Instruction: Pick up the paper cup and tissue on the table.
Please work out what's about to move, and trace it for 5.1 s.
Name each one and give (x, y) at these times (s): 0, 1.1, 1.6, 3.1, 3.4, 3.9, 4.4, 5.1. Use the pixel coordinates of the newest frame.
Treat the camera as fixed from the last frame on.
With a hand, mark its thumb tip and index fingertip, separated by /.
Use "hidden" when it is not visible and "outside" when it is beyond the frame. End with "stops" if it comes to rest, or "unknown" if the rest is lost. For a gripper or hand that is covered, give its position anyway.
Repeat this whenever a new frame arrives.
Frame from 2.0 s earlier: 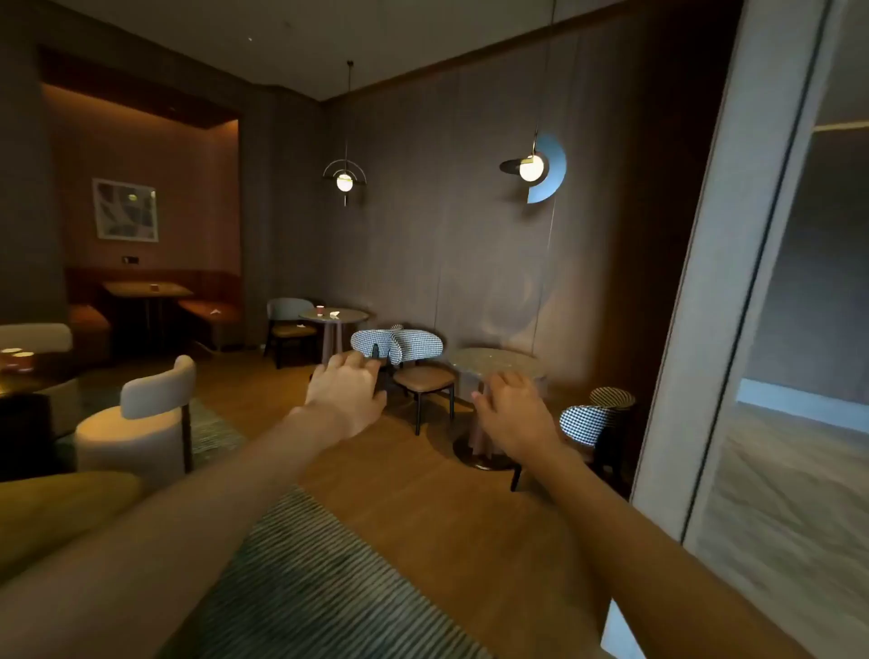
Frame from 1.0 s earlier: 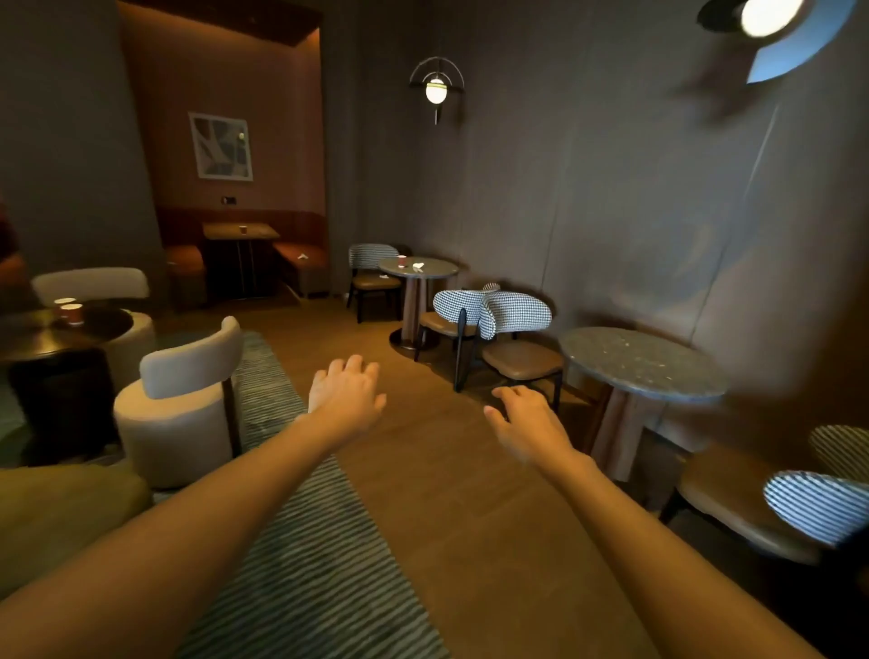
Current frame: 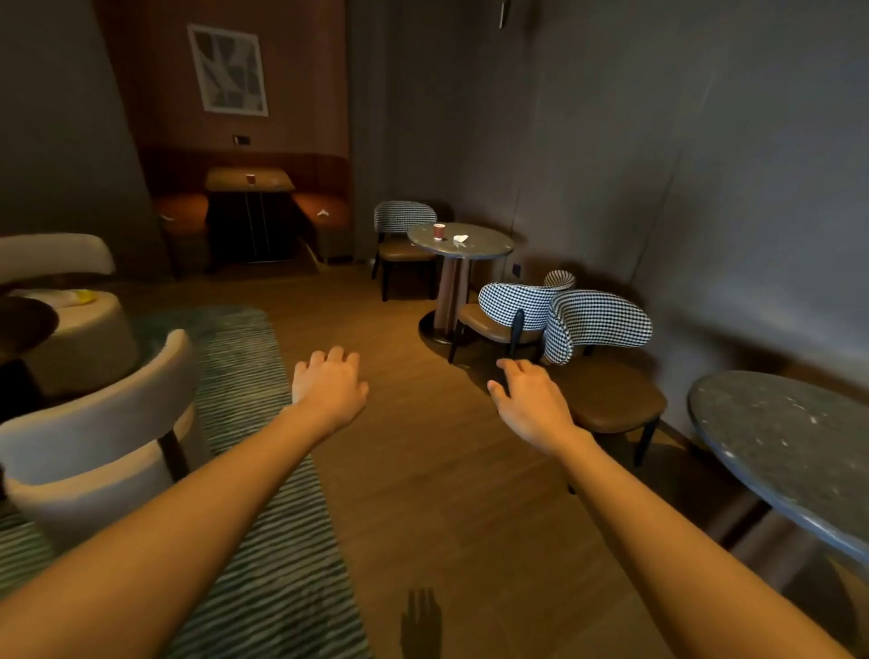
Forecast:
red paper cup: (439, 232) (439, 232) (439, 232) (439, 232) (439, 232) (446, 229) (472, 237) (465, 238)
left hand: (367, 379)/(353, 356) (408, 230)/(405, 223) (413, 226)/(410, 222) (422, 225)/(422, 223) (423, 229)/(424, 227) (429, 227)/(430, 226) (456, 238)/(462, 236) (456, 240)/(463, 239)
right hand: (491, 377)/(501, 357) (454, 238)/(457, 239) (445, 230)/(448, 232) (436, 232)/(448, 232) (433, 233)/(444, 234) (439, 230)/(449, 231) (464, 239)/(475, 238) (458, 239)/(470, 240)

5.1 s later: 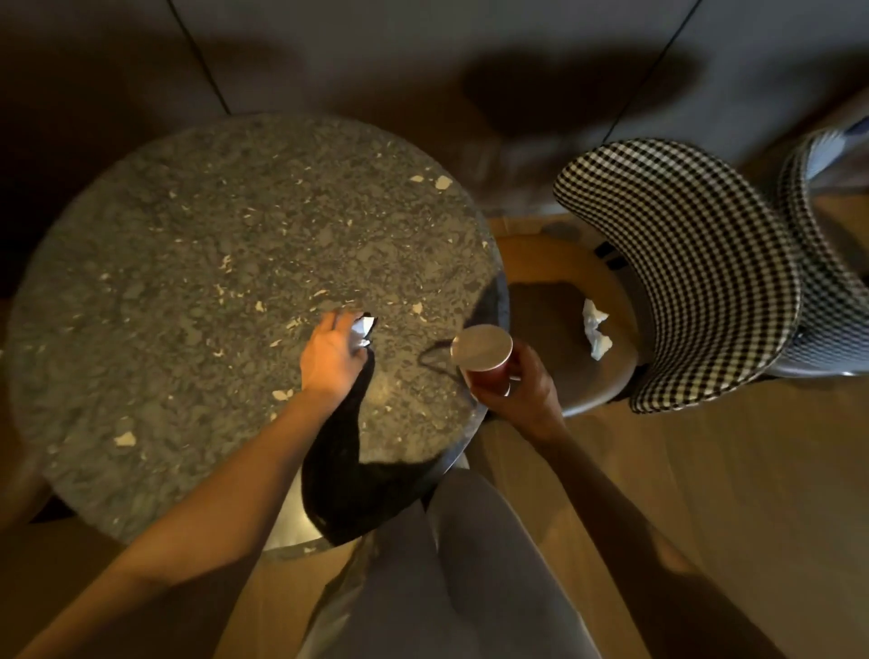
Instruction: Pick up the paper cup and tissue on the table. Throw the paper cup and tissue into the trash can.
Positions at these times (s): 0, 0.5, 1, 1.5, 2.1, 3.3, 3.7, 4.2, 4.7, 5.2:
red paper cup: (483, 357) (556, 426) (848, 612) outside outside outside outside outside outside outside
crumpled white tissue: (361, 330) (437, 365) (711, 485) outside outside outside outside outside outside outside
left hand: (362, 350)/(358, 314) (443, 391)/(446, 344) (709, 515)/(747, 480) outside outside outside outside outside outside outside
right hand: (470, 391)/(500, 346) (527, 453)/(578, 410) (785, 613)/(859, 606) outside outside outside outside outside outside outside

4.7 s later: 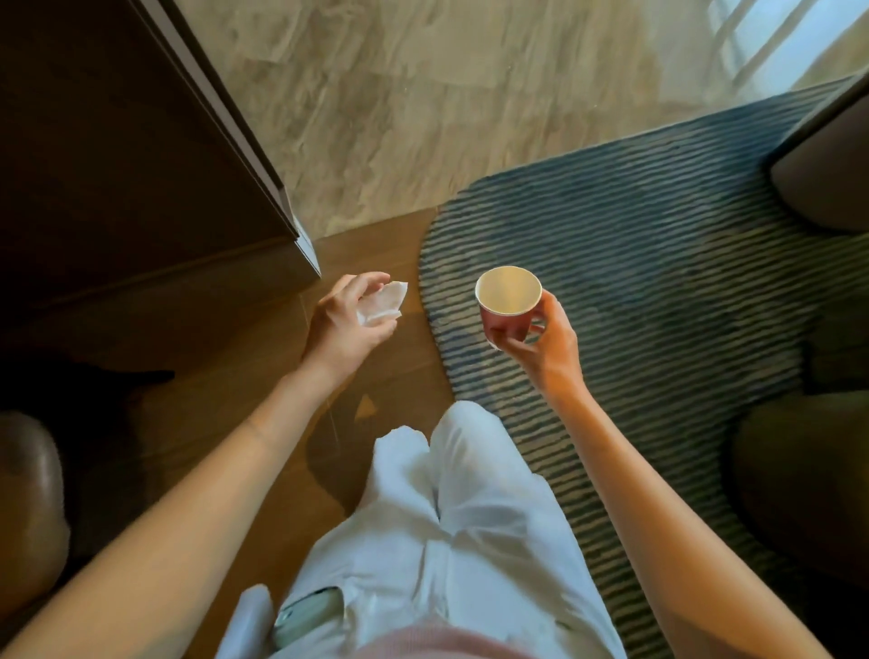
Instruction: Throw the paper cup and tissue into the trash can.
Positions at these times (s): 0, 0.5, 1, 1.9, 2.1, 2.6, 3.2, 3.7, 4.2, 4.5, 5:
red paper cup: (508, 302) (525, 128) (524, 21) outside outside outside outside outside outside outside outside
crumpled white tissue: (383, 302) (411, 129) (430, 25) outside outside outside outside outside outside outside outside
left hand: (394, 321)/(387, 282) (420, 143)/(413, 114) (440, 37)/(433, 11) outside outside outside outside outside outside outside outside
right hand: (488, 334)/(525, 287) (508, 154)/(536, 121) (511, 43)/(532, 13) outside outside outside outside outside outside outside outside

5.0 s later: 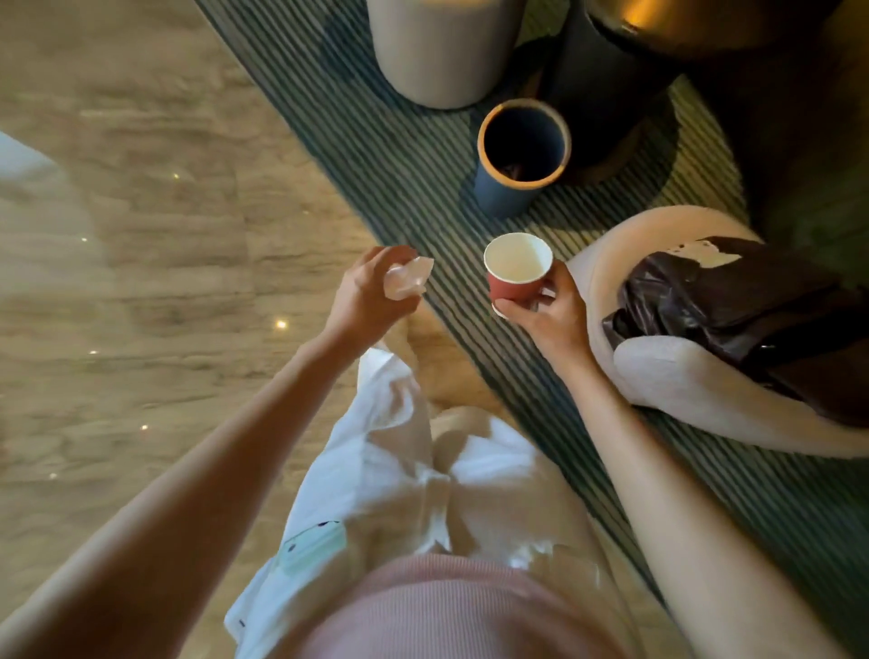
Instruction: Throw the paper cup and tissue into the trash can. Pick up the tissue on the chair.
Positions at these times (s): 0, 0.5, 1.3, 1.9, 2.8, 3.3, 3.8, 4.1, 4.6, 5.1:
red paper cup: (517, 269) (558, 106) (568, 134) (540, 120) hidden hidden hidden hidden hidden hidden
crumpled white tissue: (409, 277) (455, 99) (528, 113) hidden hidden hidden hidden hidden hidden hidden
left hand: (416, 300)/(412, 258) (454, 118)/(462, 84) (529, 123)/(537, 104) (506, 84)/(513, 71) (601, 46)/(627, 35) (844, 363)/outside outside outside outside outside
right hand: (498, 305)/(532, 258) (529, 128)/(574, 99) (548, 135)/(578, 135) (528, 121)/(560, 126) (625, 120)/(650, 132) (811, 477)/(855, 510) outside outside outside outside

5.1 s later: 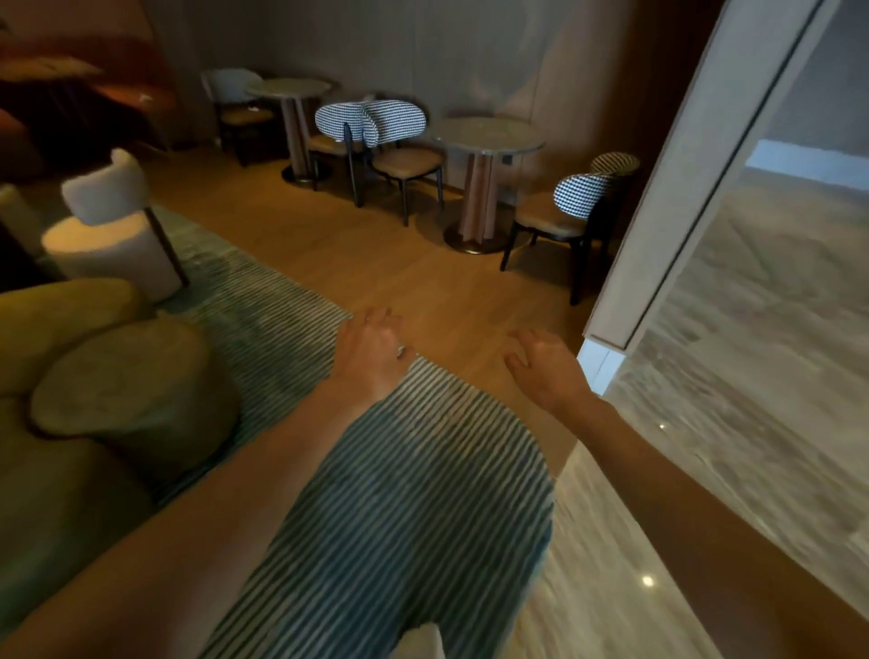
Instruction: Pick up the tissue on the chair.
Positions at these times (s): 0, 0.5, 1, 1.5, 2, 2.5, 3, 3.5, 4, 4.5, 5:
left hand: (410, 342)/(400, 321) (401, 226)/(390, 211) (388, 182)/(377, 177) (345, 145)/(335, 141) (328, 118)/(319, 115) (291, 110)/(283, 109) (278, 106)/(272, 105) (269, 92)/(264, 91) (272, 80)/(269, 79) (300, 87)/(299, 86) (323, 105)/(324, 105)
right hand: (507, 350)/(511, 330) (461, 227)/(461, 223) (426, 171)/(425, 168) (375, 143)/(376, 141) (354, 112)/(356, 109) (315, 104)/(316, 101) (301, 102)/(303, 100) (291, 88)/(292, 88) (291, 78)/(293, 78) (315, 87)/(317, 89) (334, 108)/(340, 107)

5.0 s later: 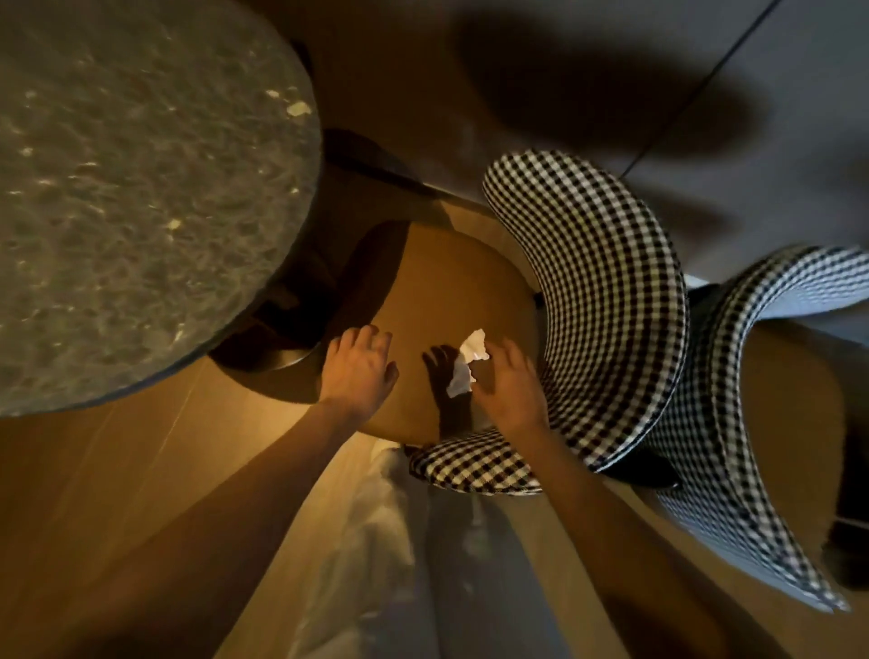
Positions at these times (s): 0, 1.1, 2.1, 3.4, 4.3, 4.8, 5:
long twisted white tissue: (467, 361) (465, 341) (158, 531) outside outside outside outside
left hand: (396, 365)/(385, 336) (397, 341)/(394, 319) (65, 634)/(25, 606) outside outside outside outside
right hand: (474, 380)/(490, 339) (460, 343)/(465, 331) (153, 542)/(144, 490) outside outside outside outside

